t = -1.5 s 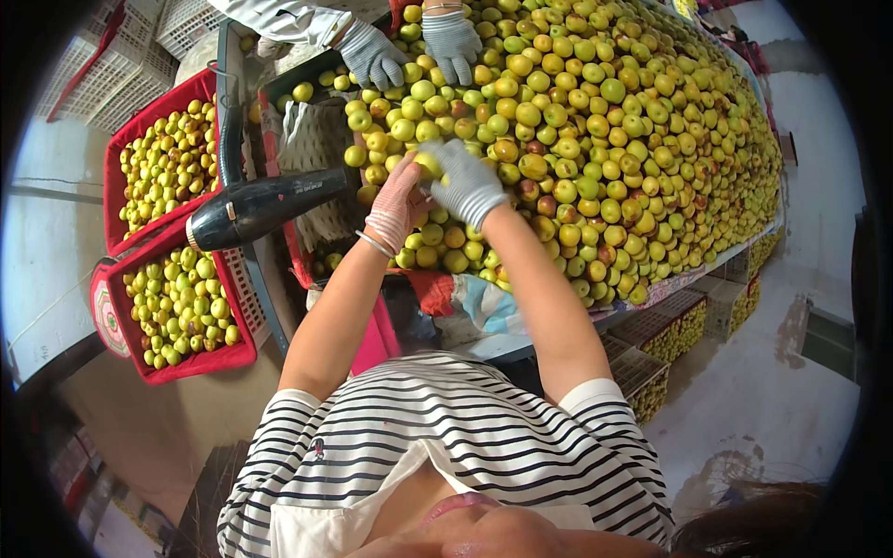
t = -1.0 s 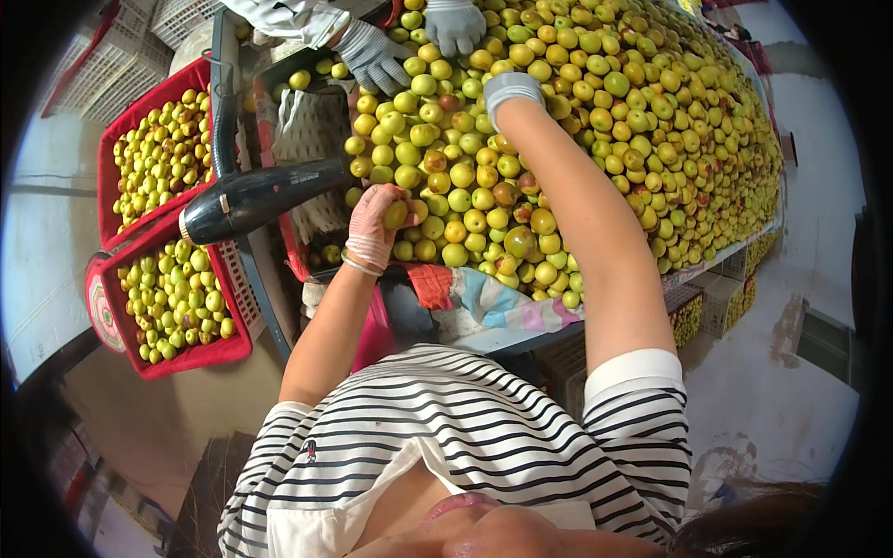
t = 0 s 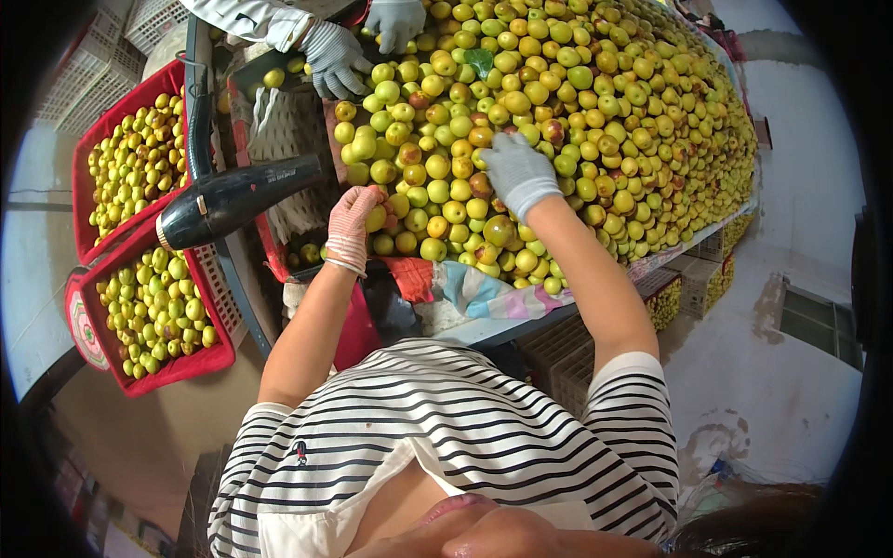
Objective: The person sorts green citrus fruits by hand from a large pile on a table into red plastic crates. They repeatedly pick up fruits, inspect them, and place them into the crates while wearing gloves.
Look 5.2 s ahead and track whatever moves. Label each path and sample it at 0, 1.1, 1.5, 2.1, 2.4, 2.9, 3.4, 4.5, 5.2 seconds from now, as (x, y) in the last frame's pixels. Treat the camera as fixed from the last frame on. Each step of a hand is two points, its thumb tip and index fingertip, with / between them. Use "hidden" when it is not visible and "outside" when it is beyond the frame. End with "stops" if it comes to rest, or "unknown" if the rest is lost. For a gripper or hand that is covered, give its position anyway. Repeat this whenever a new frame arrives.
handful of green fruits: (375, 218) (386, 216) (380, 217) (381, 241) (381, 255) (382, 280) (374, 225) (385, 213) (380, 222)
handful of yellow-brown fruits: hidden (377, 105) (236, 91) hidden hidden hidden hidden hidden hidden
left hand: (372, 187)/(377, 195) (385, 187)/(390, 200) (384, 188)/(388, 201) (386, 172)/(378, 142) (391, 175)/(383, 153) (398, 262)/(405, 244) (359, 197)/(387, 192) (375, 174)/(405, 184) (370, 175)/(395, 195)
right hand: (494, 170)/(490, 157) (379, 104)/(385, 91) (288, 71)/(290, 47) (426, 199)/(414, 158) (418, 149)/(414, 103) (382, 216)/(374, 174) (405, 204)/(385, 162) (447, 179)/(455, 157) (507, 224)/(505, 207)

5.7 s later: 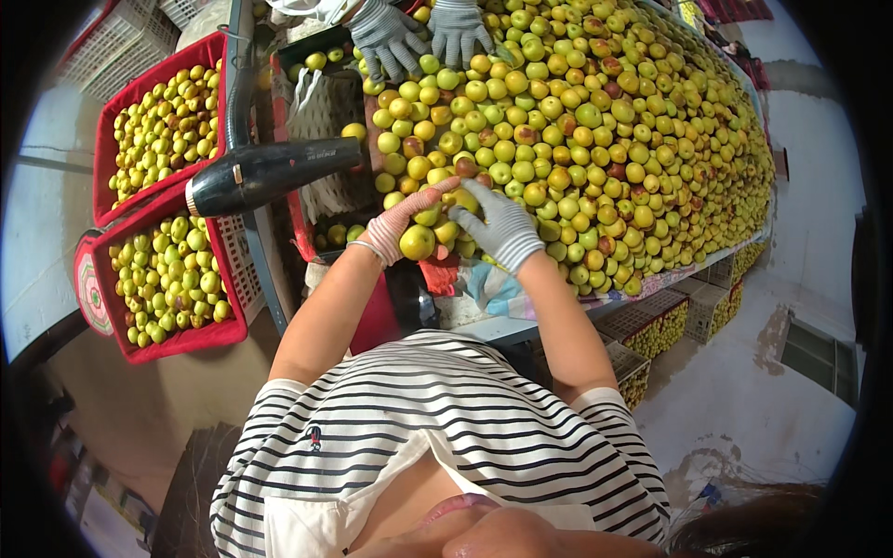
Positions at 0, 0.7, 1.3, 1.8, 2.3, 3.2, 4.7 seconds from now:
handful of green fruits: (423, 230) (427, 225) (431, 225) (430, 225) (433, 225) (188, 297) hidden
handful of yellow-green fruits: hidden hidden hidden (469, 155) (326, 86) hidden hidden
left hand: (435, 187)/(460, 184) (431, 182)/(455, 177) (435, 183)/(460, 178) (435, 183)/(457, 181) (438, 182)/(458, 190) (169, 298)/(186, 279) (429, 190)/(436, 183)
right hand: (456, 210)/(471, 187) (542, 165)/(544, 166) (499, 226)/(508, 196) (473, 174)/(472, 161) (309, 103)/(318, 72) (419, 188)/(418, 139) (485, 87)/(493, 67)

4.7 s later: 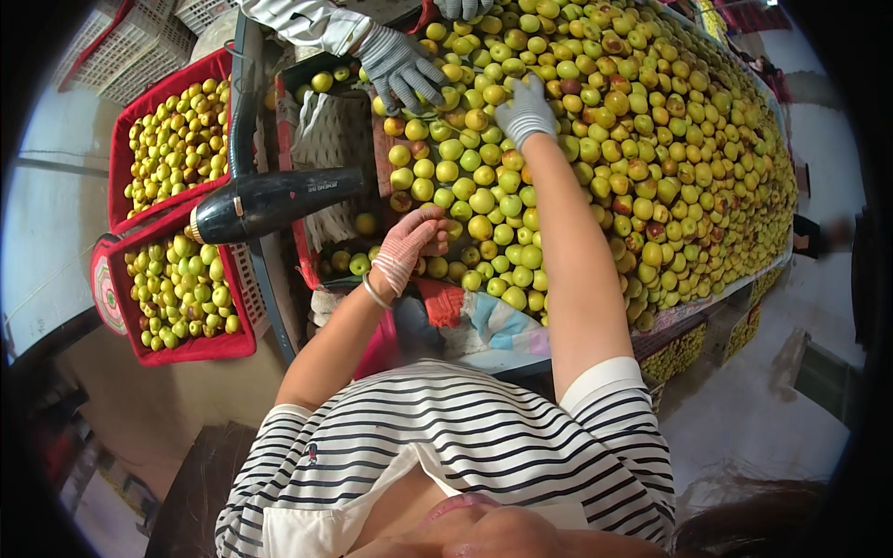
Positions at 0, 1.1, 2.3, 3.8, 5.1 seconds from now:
handful of green fruits: hidden hidden (425, 250) (382, 262) (417, 250)
left hand: (435, 219)/(443, 210) (493, 151)/(504, 122) (418, 206)/(446, 228) (368, 227)/(395, 236) (402, 212)/(441, 210)
right hand: (497, 108)/(505, 86) (523, 216)/(527, 188) (506, 182)/(508, 162) (482, 174)/(487, 148) (541, 162)/(547, 145)

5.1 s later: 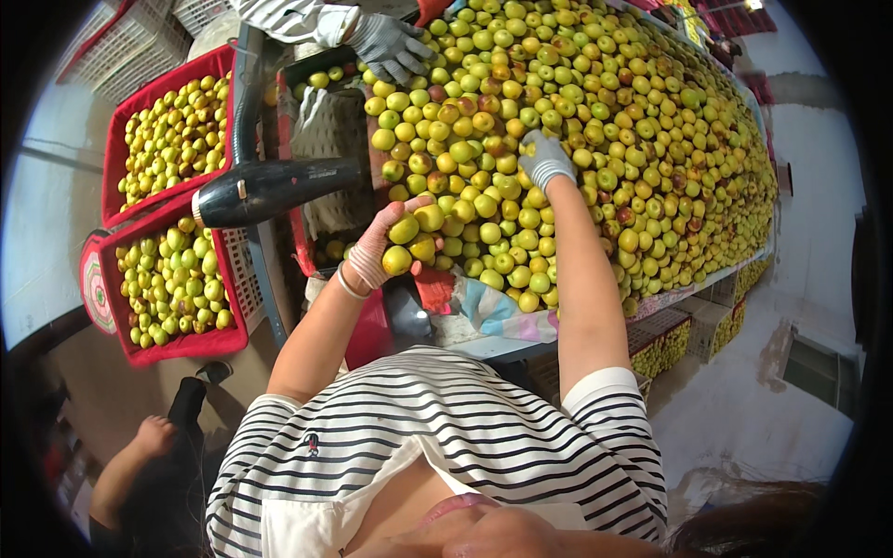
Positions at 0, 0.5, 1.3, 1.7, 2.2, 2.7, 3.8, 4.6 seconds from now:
handful of green fruits: (412, 237) (392, 251) (175, 297) hidden hidden hidden hidden hidden
handful of yellow-green fruits: (529, 148) (252, 80) hidden hidden hidden hidden hidden hidden
left hand: (398, 200)/(434, 201) (368, 218)/(412, 210) (158, 308)/(169, 294) (301, 290)/(307, 273) (427, 248)/(439, 232) (454, 258)/(469, 245) (425, 227)/(415, 220) (413, 193)/(427, 201)
right hand: (527, 159)/(532, 144) (367, 91)/(356, 65) (397, 235)/(394, 195) (480, 144)/(504, 112) (415, 197)/(415, 166) (477, 153)/(488, 134) (440, 207)/(442, 184) (496, 157)/(505, 144)

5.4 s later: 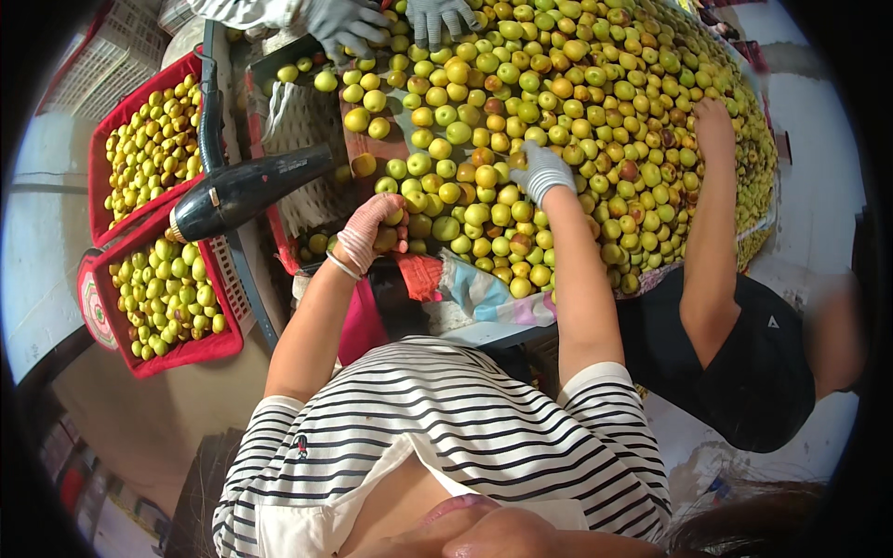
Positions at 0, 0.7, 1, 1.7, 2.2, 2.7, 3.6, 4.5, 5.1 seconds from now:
handful of green fruits: (393, 216) (390, 220) (377, 227) (186, 298) hidden hidden hidden hidden hidden
green fruit: hidden (427, 186) (143, 104) hidden hidden hidden hidden hidden hidden
left hand: (396, 197)/(402, 205) (380, 184)/(402, 193) (368, 196)/(383, 202) (169, 284)/(175, 280) (193, 286)/(181, 244) (125, 237)/(128, 226) (403, 241)/(416, 221) (375, 218)/(387, 197) (403, 220)/(410, 192)
right hand: (514, 163)/(526, 145) (410, 195)/(417, 188) (256, 70)/(255, 45) (400, 220)/(397, 171) (420, 206)/(420, 164) (421, 228)/(427, 177) (365, 164)/(368, 127) (432, 229)/(431, 185) (461, 242)/(476, 189)

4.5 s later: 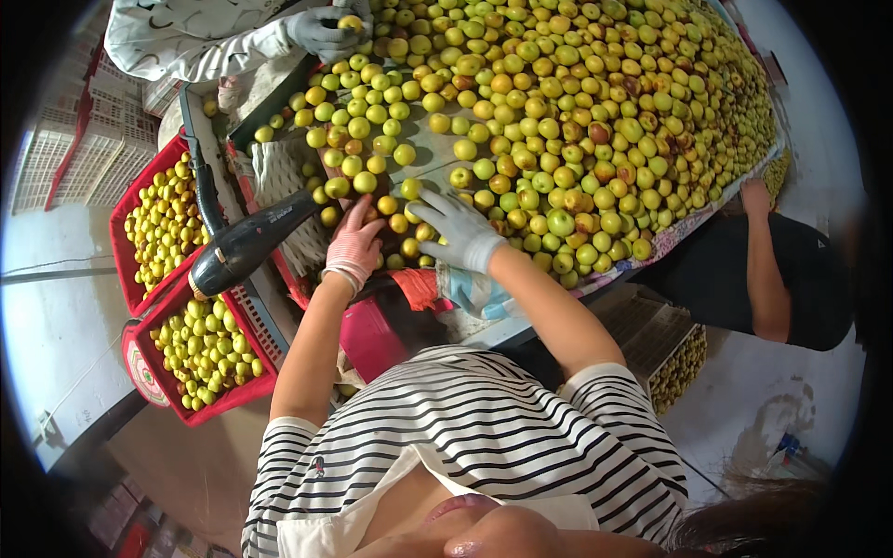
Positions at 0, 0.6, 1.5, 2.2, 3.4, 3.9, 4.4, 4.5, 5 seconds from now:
handful of blemished green fruits: hidden hidden hidden hidden (392, 231) (336, 290) (232, 363) (234, 367) hidden
left hand: (378, 244)/(385, 222) (401, 240)/(399, 212) (495, 229)/(517, 218) (461, 229)/(469, 210) (406, 231)/(398, 221) (338, 274)/(342, 261) (208, 355)/(217, 348) (208, 360)/(217, 356) (213, 348)/(211, 352)
right hand: (430, 242)/(418, 200) (463, 249)/(464, 194) (484, 260)/(484, 252) (460, 114)/(471, 90) (470, 143)/(472, 137) (464, 141)/(465, 134) (416, 230)/(420, 183) (387, 204)/(394, 175) (433, 82)/(438, 74)

